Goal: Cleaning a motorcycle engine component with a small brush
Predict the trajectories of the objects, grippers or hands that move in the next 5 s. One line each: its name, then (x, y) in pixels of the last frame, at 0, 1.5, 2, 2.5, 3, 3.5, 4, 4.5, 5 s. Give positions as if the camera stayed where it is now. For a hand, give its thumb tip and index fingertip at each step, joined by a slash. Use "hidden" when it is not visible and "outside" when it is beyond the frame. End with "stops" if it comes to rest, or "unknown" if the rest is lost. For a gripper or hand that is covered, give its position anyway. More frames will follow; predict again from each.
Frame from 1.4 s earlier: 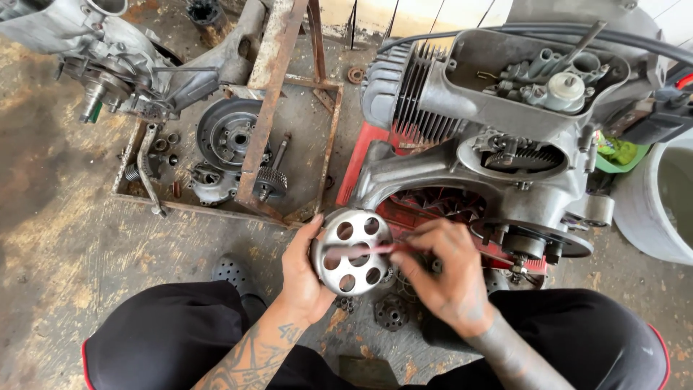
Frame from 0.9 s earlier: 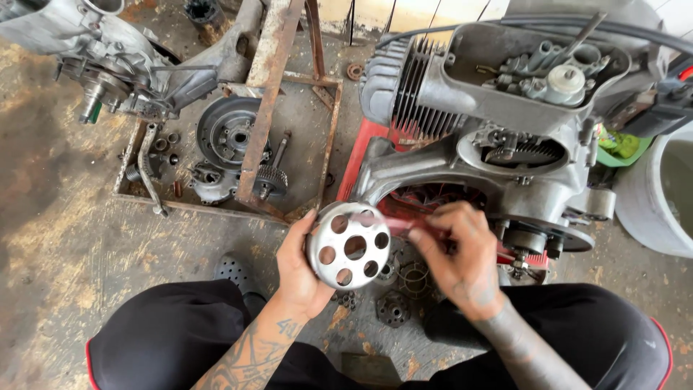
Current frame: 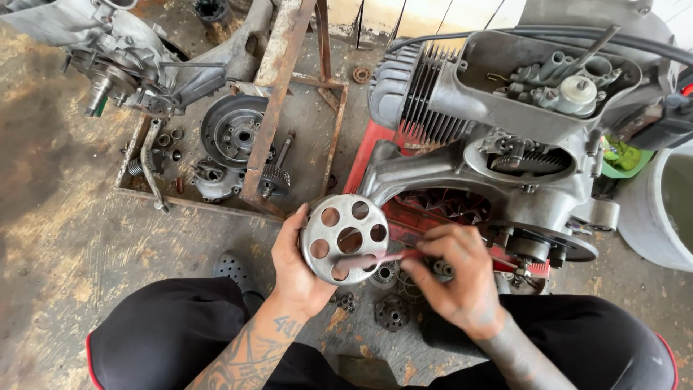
round silver clutch basket with holes: (345, 239) (349, 241) (346, 238) (346, 240) (337, 231) (337, 228) (353, 240) (361, 246) (362, 252)
small red-handled brush: (398, 256) (404, 247) (395, 260) (396, 250) (419, 243) (405, 238) (396, 245) (395, 242) (391, 253)
left hand: (301, 211)/(342, 205) (306, 213)/(345, 207) (301, 212)/(339, 205) (303, 212)/(340, 208) (290, 193)/(318, 206) (292, 193)/(321, 202) (311, 215)/(348, 207) (322, 218)/(360, 214) (325, 206)/(360, 220)
right hand: (411, 259)/(426, 251) (412, 254)/(427, 246) (407, 263)/(422, 252) (405, 255)/(420, 245) (421, 250)/(437, 239) (405, 254)/(420, 245) (396, 263)/(411, 250) (399, 257)/(415, 245) (399, 253)/(416, 243)

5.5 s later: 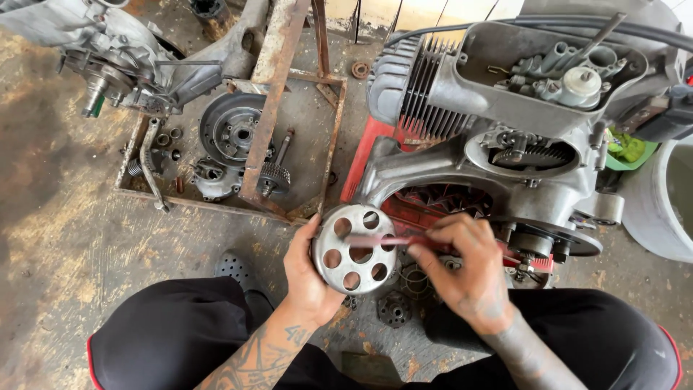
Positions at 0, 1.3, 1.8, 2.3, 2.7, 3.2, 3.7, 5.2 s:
round silver clutch basket with holes: (356, 249) (330, 229) (320, 226) (318, 226) (325, 229) (329, 225) (336, 246) (370, 261)
small red-handled brush: (407, 241) (416, 238) (428, 218) (393, 258) (422, 241) (435, 231) (426, 227) (426, 224)
left hand: (310, 222)/(349, 216) (282, 209)/(317, 197) (281, 215)/(330, 193) (285, 215)/(335, 190) (290, 212)/(327, 199) (297, 215)/(316, 200) (301, 228)/(341, 198) (371, 286)/(383, 236)
right hand: (418, 243)/(434, 234) (422, 250)/(439, 240) (433, 240)/(447, 230) (406, 264)/(421, 247) (418, 250)/(433, 239) (435, 235)/(438, 231) (425, 235)/(432, 231) (436, 227)/(438, 236)

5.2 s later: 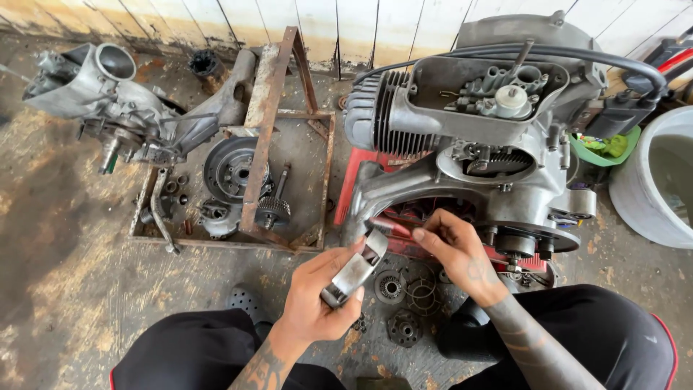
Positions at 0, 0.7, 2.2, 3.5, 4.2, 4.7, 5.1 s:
round silver clutch basket with holes: (354, 269) (357, 271) (359, 258) (356, 259) (345, 249) (335, 243) (334, 238)
small red-handled brush: (410, 233) (418, 239) (409, 245) (397, 263) (393, 264) (392, 261) (394, 248)
left hand: (358, 293)/(364, 244) (361, 289)/(371, 244) (348, 252)/(367, 235) (330, 233)/(369, 206) (298, 219)/(344, 211) (293, 215)/(329, 211) (312, 225)/(325, 217)
right hand: (420, 235)/(423, 243) (427, 245)/(432, 243) (413, 246)/(430, 235) (409, 260)/(425, 252) (396, 268)/(411, 256) (394, 264)/(412, 253) (395, 263)/(406, 248)

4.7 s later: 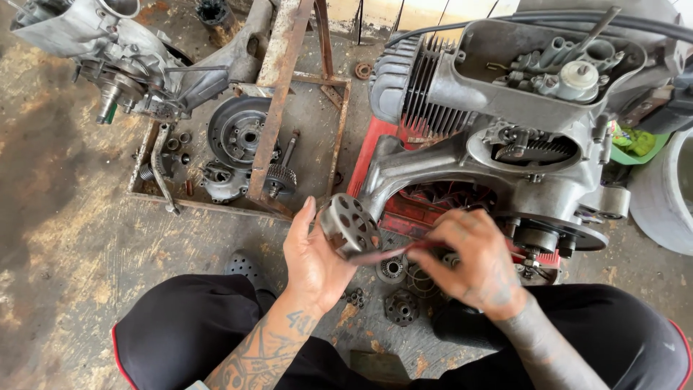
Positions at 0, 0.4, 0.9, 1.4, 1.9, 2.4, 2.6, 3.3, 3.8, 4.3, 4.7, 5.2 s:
round silver clutch basket with holes: (350, 226) (348, 220) (352, 224) (367, 234) (365, 233) (364, 232) (366, 232) (373, 241) (378, 242) (359, 230) (349, 220) (343, 220)
small red-handled brush: (408, 249) (410, 235) (417, 230) (413, 247) (436, 223) (409, 248) (436, 212) (403, 238) (417, 232) (406, 252) (405, 257) (411, 256)
left hand: (308, 193)/(345, 192) (326, 205)/(339, 197) (331, 219)/(337, 205) (318, 202)/(353, 205) (318, 219)/(355, 205) (319, 219)/(353, 208) (320, 219)/(354, 207) (328, 219)/(364, 212) (324, 213)/(380, 210) (300, 206)/(347, 209) (282, 207)/(341, 196) (276, 196)/(323, 197)
right hand: (410, 252)/(430, 241) (410, 250)/(423, 235) (416, 244)/(429, 231) (418, 255)/(433, 240) (441, 241)/(455, 230) (420, 253)/(433, 243) (439, 230)/(457, 219) (413, 244)/(429, 236) (418, 250)/(434, 239) (407, 262)/(422, 253) (410, 267)/(424, 256) (420, 262)/(431, 250)

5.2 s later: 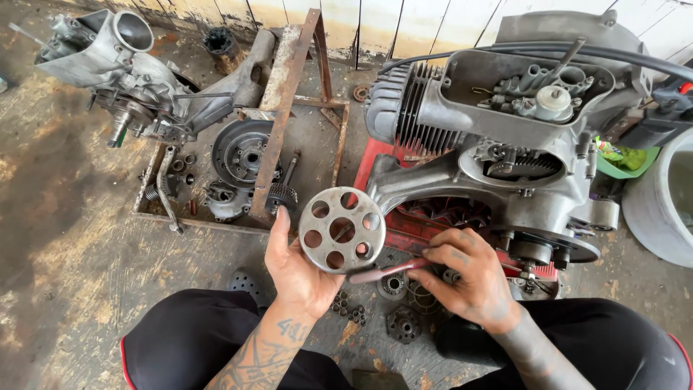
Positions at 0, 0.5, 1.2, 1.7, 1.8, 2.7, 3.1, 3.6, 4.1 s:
round silver clutch basket with holes: (342, 230) (346, 239) (364, 250) (378, 257) (379, 256) (367, 243) (364, 238) (351, 233) (351, 233)
small red-handled brush: (407, 265) (428, 246) (430, 224) (423, 227) (423, 229) (403, 254) (415, 237) (413, 244) (420, 240)
left hand: (278, 205)/(323, 208) (286, 203)/(331, 210) (311, 220)/(359, 219) (336, 224)/(382, 226) (338, 223)/(385, 227) (313, 218)/(362, 219) (312, 205)/(352, 212) (296, 204)/(334, 216) (293, 195)/(333, 214)
right hand: (416, 271)/(427, 260) (429, 253)/(443, 246) (435, 239)/(450, 234) (425, 243)/(442, 239) (429, 241)/(446, 238) (410, 260)/(424, 251) (413, 253)/(428, 245) (416, 256)/(431, 247) (423, 253)/(438, 243)

